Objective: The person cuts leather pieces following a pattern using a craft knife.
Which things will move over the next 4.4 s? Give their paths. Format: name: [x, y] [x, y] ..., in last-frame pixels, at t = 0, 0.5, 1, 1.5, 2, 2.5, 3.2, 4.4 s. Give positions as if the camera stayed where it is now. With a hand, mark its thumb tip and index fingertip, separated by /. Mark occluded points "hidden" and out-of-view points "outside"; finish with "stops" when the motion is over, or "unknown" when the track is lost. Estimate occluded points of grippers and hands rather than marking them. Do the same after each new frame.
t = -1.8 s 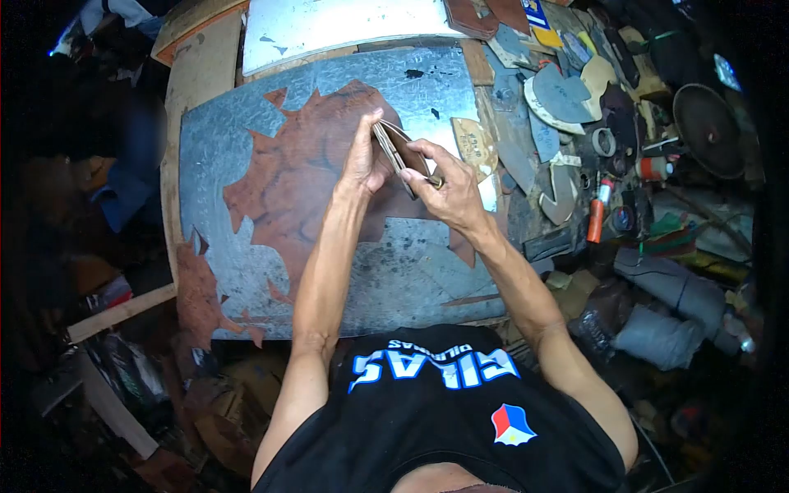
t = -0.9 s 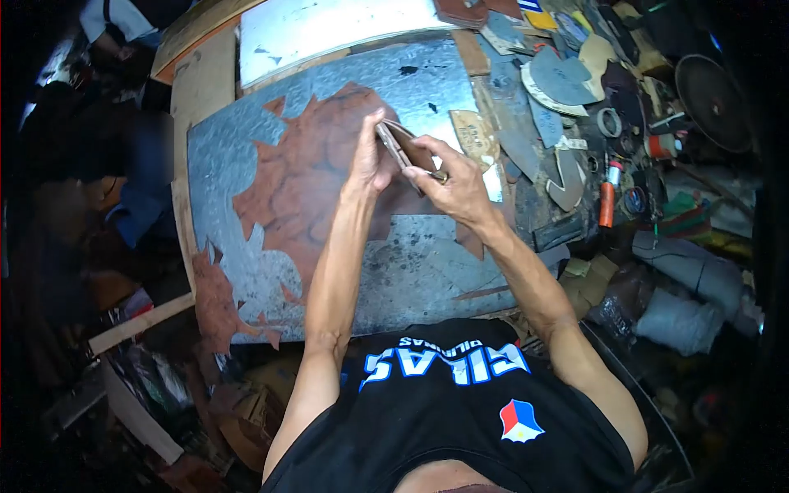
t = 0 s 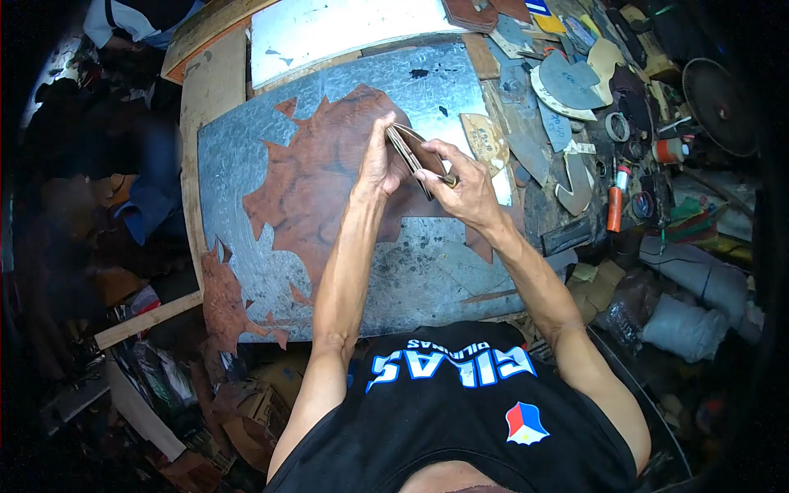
grey template stacked with leather pieces: [414, 155] [416, 156] [417, 152] [418, 147] [420, 134] [480, 54] stops
tan template stacked with leather pieces: [485, 143] [485, 143] [485, 143] [485, 143] [485, 143] [485, 143] [484, 141] [449, 194]
craft knife: [449, 180] [450, 180] [449, 184] [458, 175] [486, 126] [502, 97] [509, 135] [495, 208]
right hand: [422, 175]/[427, 145] [423, 176]/[429, 146] [422, 180]/[430, 143] [443, 165]/[442, 135] [453, 147]/[455, 122] [489, 63]/[492, 67] [495, 142]/[509, 141] [462, 191]/[463, 177]

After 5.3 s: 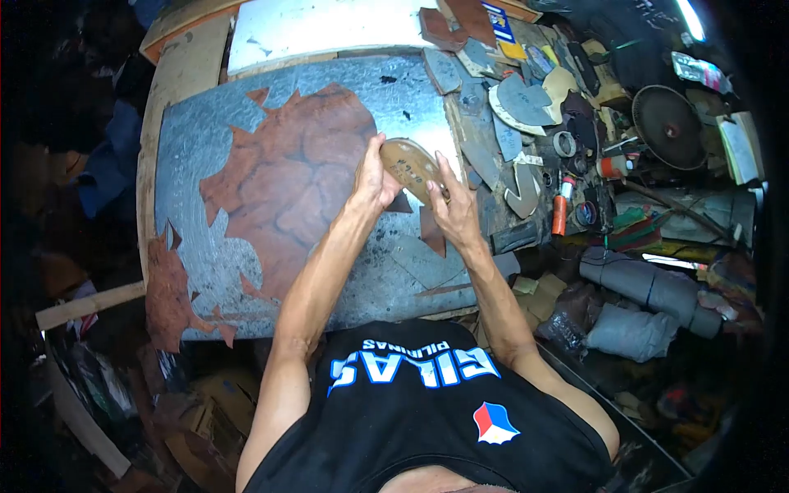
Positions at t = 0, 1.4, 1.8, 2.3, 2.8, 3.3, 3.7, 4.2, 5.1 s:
tan template stacked with leather pieces: [411, 169] [408, 170] [416, 182] [435, 126] [449, 68] [442, 69] stops
craft knife: [445, 195] [428, 226] [443, 201] [461, 173] [478, 97] hidden hidden hidden [520, 175]
left hand: [379, 133]/[404, 141] [379, 156]/[394, 146] [402, 176]/[407, 160] [415, 146]/[409, 135] [370, 167]/[361, 145] [371, 167]/[364, 149] [371, 168]/[366, 152] [371, 168]/[366, 153] [348, 184]/[345, 165]
right hand: [433, 183]/[438, 151] [427, 192]/[439, 166] [447, 181]/[437, 148] [450, 141]/[447, 132] [458, 73]/[455, 71] [453, 70]/[459, 69] [521, 111]/[529, 112] [498, 146]/[522, 133] [512, 145]/[508, 147]

